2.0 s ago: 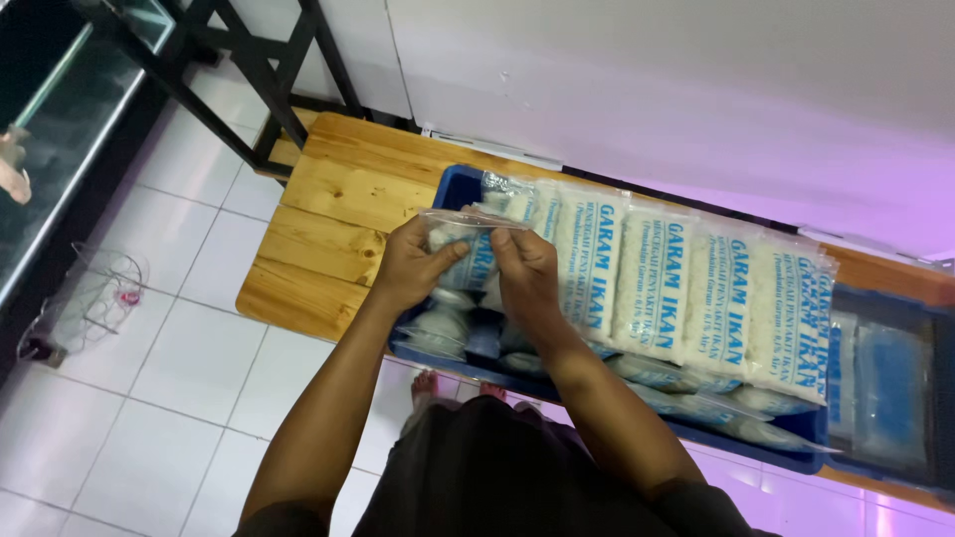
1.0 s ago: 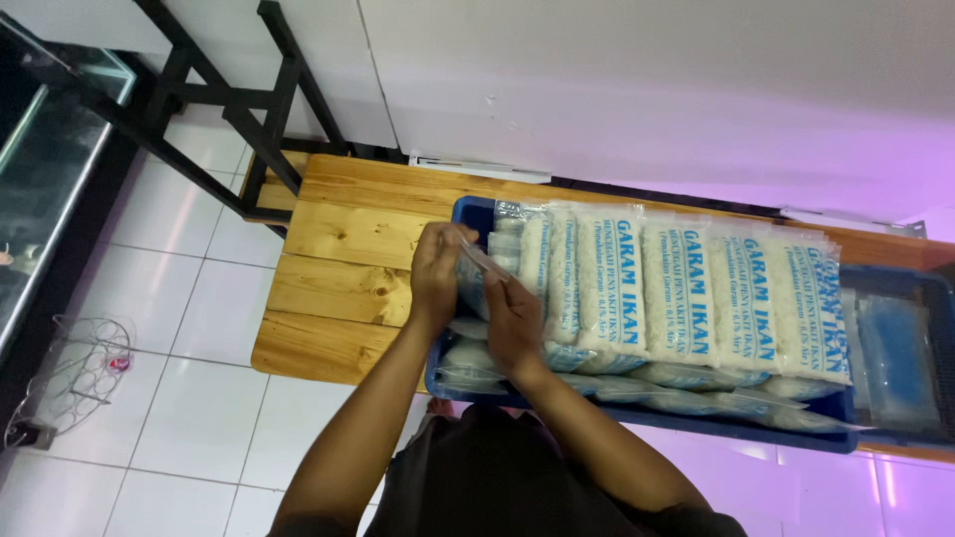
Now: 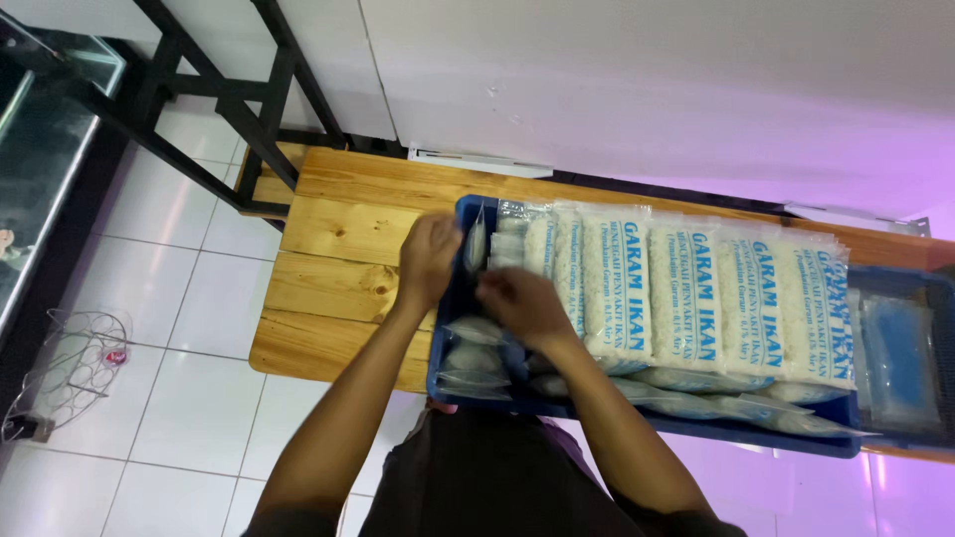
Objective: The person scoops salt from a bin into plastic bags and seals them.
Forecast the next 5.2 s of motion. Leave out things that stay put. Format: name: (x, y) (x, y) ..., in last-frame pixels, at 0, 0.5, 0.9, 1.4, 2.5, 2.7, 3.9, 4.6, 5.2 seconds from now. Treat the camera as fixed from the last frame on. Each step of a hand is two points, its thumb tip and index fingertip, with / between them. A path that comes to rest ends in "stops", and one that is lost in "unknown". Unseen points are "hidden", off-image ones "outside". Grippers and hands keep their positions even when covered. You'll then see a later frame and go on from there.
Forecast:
small filled salt bag: (475, 330) (477, 348) (473, 292) (474, 299) (590, 316) (590, 316) hidden hidden hidden
clear plastic bag with blue print: (900, 362) (900, 362) (900, 362) (900, 362) (900, 362) (900, 362) (900, 362) (861, 345) (922, 359)
left hand: (465, 230)/(452, 219) (475, 365)/(471, 349) (473, 301)/(463, 276) (470, 284)/(453, 263) (703, 355)/(694, 302) (763, 395)/(784, 353) (912, 432)/(900, 413) (918, 431)/(904, 416) (904, 439)/(892, 424)
right hand: (479, 292)/(483, 278) (475, 335)/(477, 331) (473, 280)/(479, 287) (463, 284)/(467, 278) (824, 415)/(779, 329) (900, 373)/(864, 287) (847, 403)/(857, 376) (833, 402)/(841, 370) (934, 386)/(919, 390)

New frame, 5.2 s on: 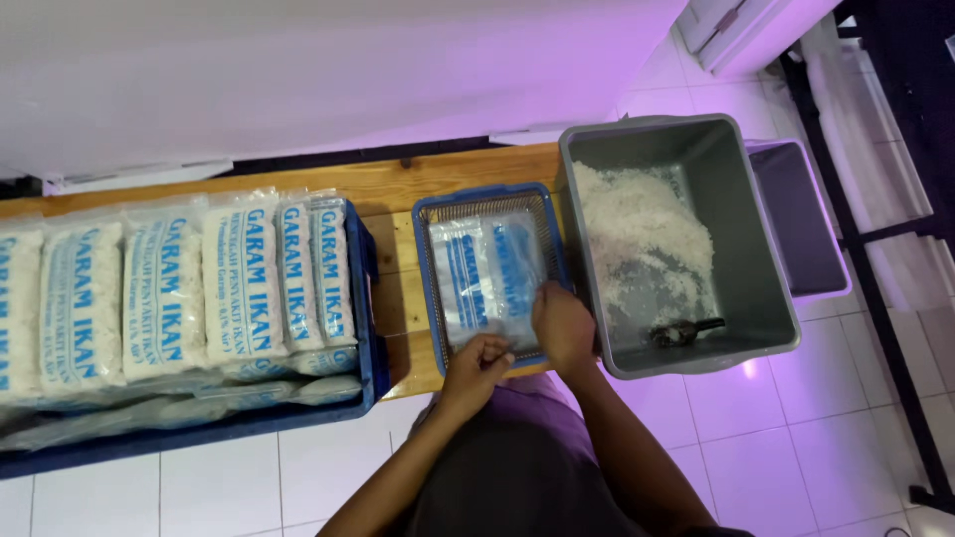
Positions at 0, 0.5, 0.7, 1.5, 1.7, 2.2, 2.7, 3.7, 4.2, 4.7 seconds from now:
clear plastic bag with blue print: (515, 273) (593, 288) (664, 267) (722, 289) (707, 288) (706, 296) (706, 298) (657, 298) (641, 304) (658, 301)
black scoop: (682, 331) (682, 331) (682, 331) (682, 331) (682, 331) (682, 331) (682, 331) (650, 317) (592, 292) (667, 266)
left hand: (510, 357)/(507, 344) (600, 343)/(597, 326) (669, 333)/(665, 326) (730, 352)/(714, 309) (693, 352)/(693, 283) (687, 338)/(702, 276) (699, 327)/(672, 276) (654, 306)/(617, 264) (654, 312)/(615, 269) (668, 315)/(628, 275)
right hand: (541, 295)/(543, 301) (635, 284)/(633, 282) (696, 289)/(686, 279) (686, 316)/(683, 295) (673, 320)/(682, 303) (694, 325)/(691, 304) (718, 288)/(711, 284) (666, 327)/(661, 323) (600, 325)/(605, 324) (691, 275)/(681, 265)

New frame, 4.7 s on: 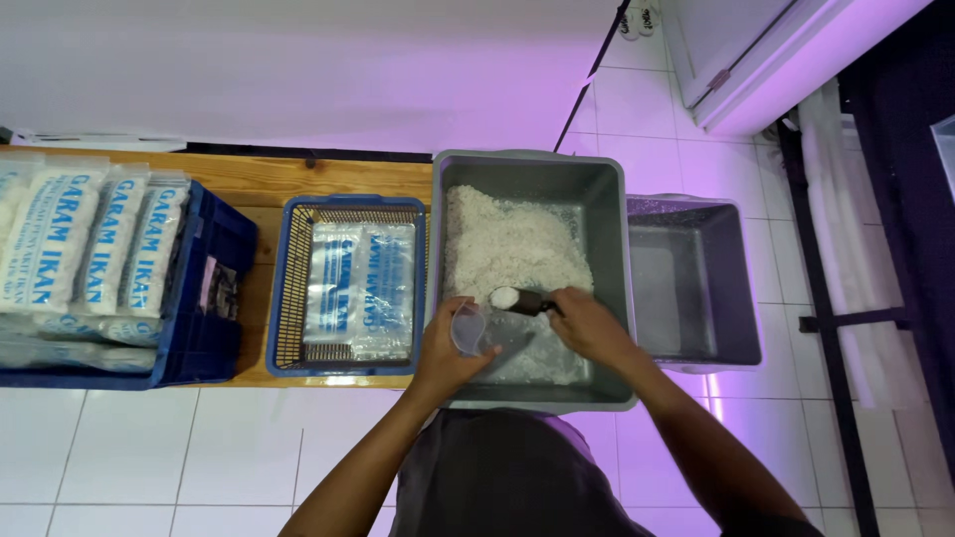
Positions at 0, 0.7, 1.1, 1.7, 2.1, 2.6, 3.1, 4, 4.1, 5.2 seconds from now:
clear plastic bag with blue print: (477, 331) (492, 331) (483, 321) (486, 314) (488, 315) (485, 321) (491, 314) stops
black scoop: (524, 301) (503, 323) (562, 318) (518, 281) (535, 285) (498, 310) (557, 304) (532, 286) (523, 296) (570, 285)
right hand: (552, 315)/(550, 304) (527, 320)/(526, 319) (587, 327)/(588, 329) (533, 293)/(535, 283) (566, 295)/(562, 279) (523, 310)/(514, 303) (575, 314)/(579, 314) (567, 295)/(559, 282) (555, 304)/(551, 288) (581, 298)/(588, 291)

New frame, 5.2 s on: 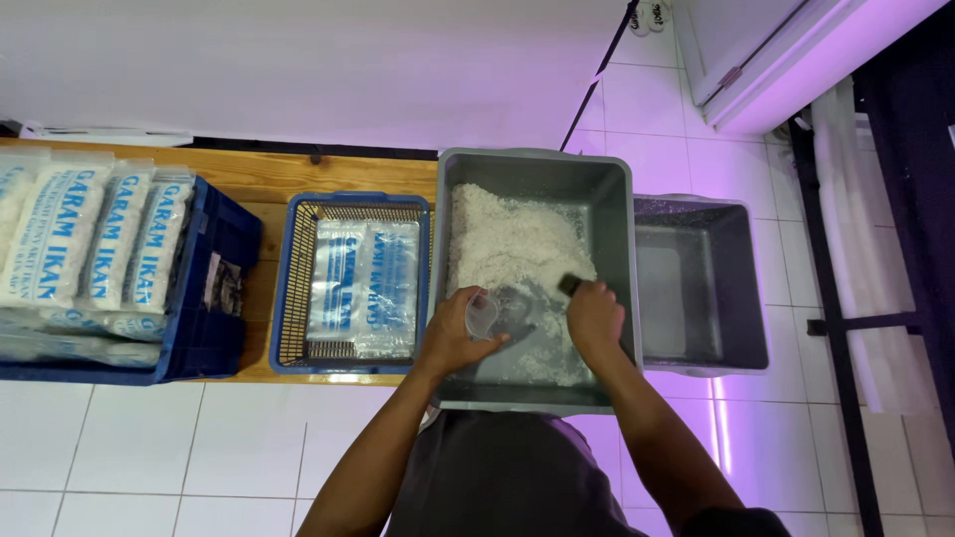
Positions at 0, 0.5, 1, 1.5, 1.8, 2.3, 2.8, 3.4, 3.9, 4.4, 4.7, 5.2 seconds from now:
black scoop: (573, 285) (545, 281) (502, 308) (574, 291) (528, 284) (547, 288) (501, 314) (565, 300) (516, 293) (529, 300) (503, 314) (559, 290)
left hand: (503, 338)/(483, 292) (503, 340)/(482, 291) (504, 339)/(484, 290) (505, 340)/(482, 290) (506, 340)/(484, 289) (506, 342)/(484, 292) (509, 345)/(487, 292) (513, 360)/(488, 291) (509, 349)/(483, 297) stops
right hand: (584, 299)/(591, 291) (569, 294)/(573, 287) (531, 316)/(524, 304) (596, 315)/(599, 303) (543, 306)/(544, 299) (574, 306)/(574, 293) (518, 325)/(531, 320) (584, 309)/(592, 307) (531, 304)/(533, 296) (560, 304)/(555, 289) (531, 319)/(531, 314) (576, 302)/(585, 299)

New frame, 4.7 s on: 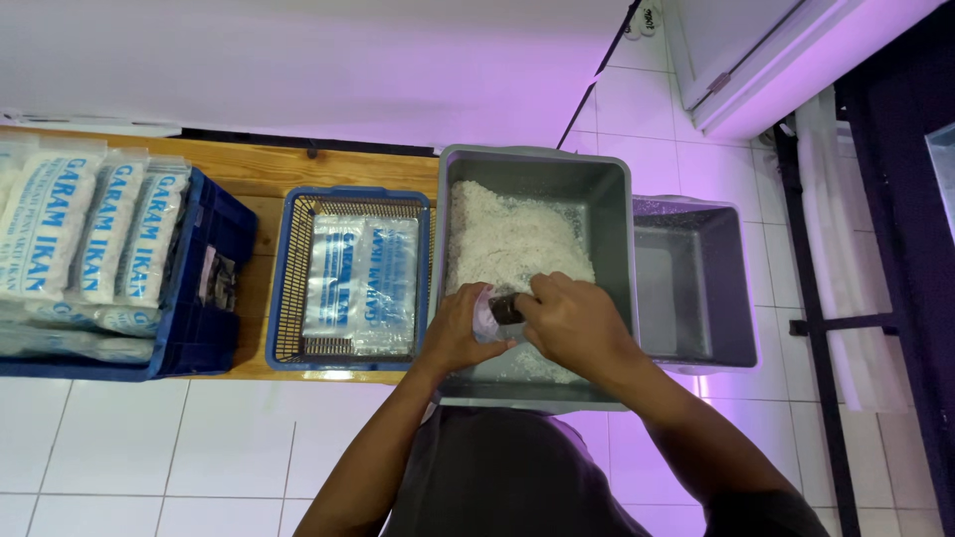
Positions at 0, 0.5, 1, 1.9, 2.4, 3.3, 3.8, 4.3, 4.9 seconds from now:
black scoop: (506, 309) (557, 287) (525, 279) (525, 293) (508, 295) (522, 301) (505, 309) (562, 287) (503, 279)
right hand: (534, 315)/(534, 310) (574, 299)/(582, 296) (545, 286)/(546, 278) (556, 306)/(554, 293) (517, 320)/(523, 314) (547, 309)/(552, 297) (536, 310)/(534, 309) (582, 299)/(585, 295) (517, 287)/(519, 277)

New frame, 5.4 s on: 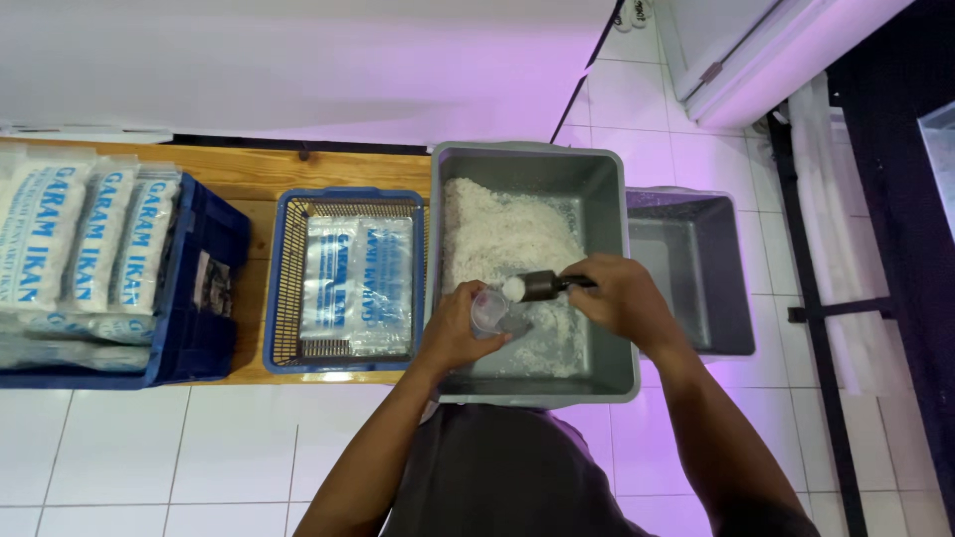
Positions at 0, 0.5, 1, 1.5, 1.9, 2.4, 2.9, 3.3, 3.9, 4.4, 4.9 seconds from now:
black scoop: (537, 285) (511, 292) (517, 288) (514, 278) (529, 290) (519, 292) (548, 270) (499, 275) (526, 292) (533, 276) (513, 268)
right hand: (571, 291)/(564, 279) (541, 299)/(539, 292) (532, 299)/(538, 292) (537, 283)/(533, 274) (561, 295)/(555, 279) (551, 303)/(546, 289) (562, 279)/(566, 274) (515, 281)/(513, 272) (559, 298)/(554, 284) (564, 292)/(559, 277) (527, 278)/(527, 267)

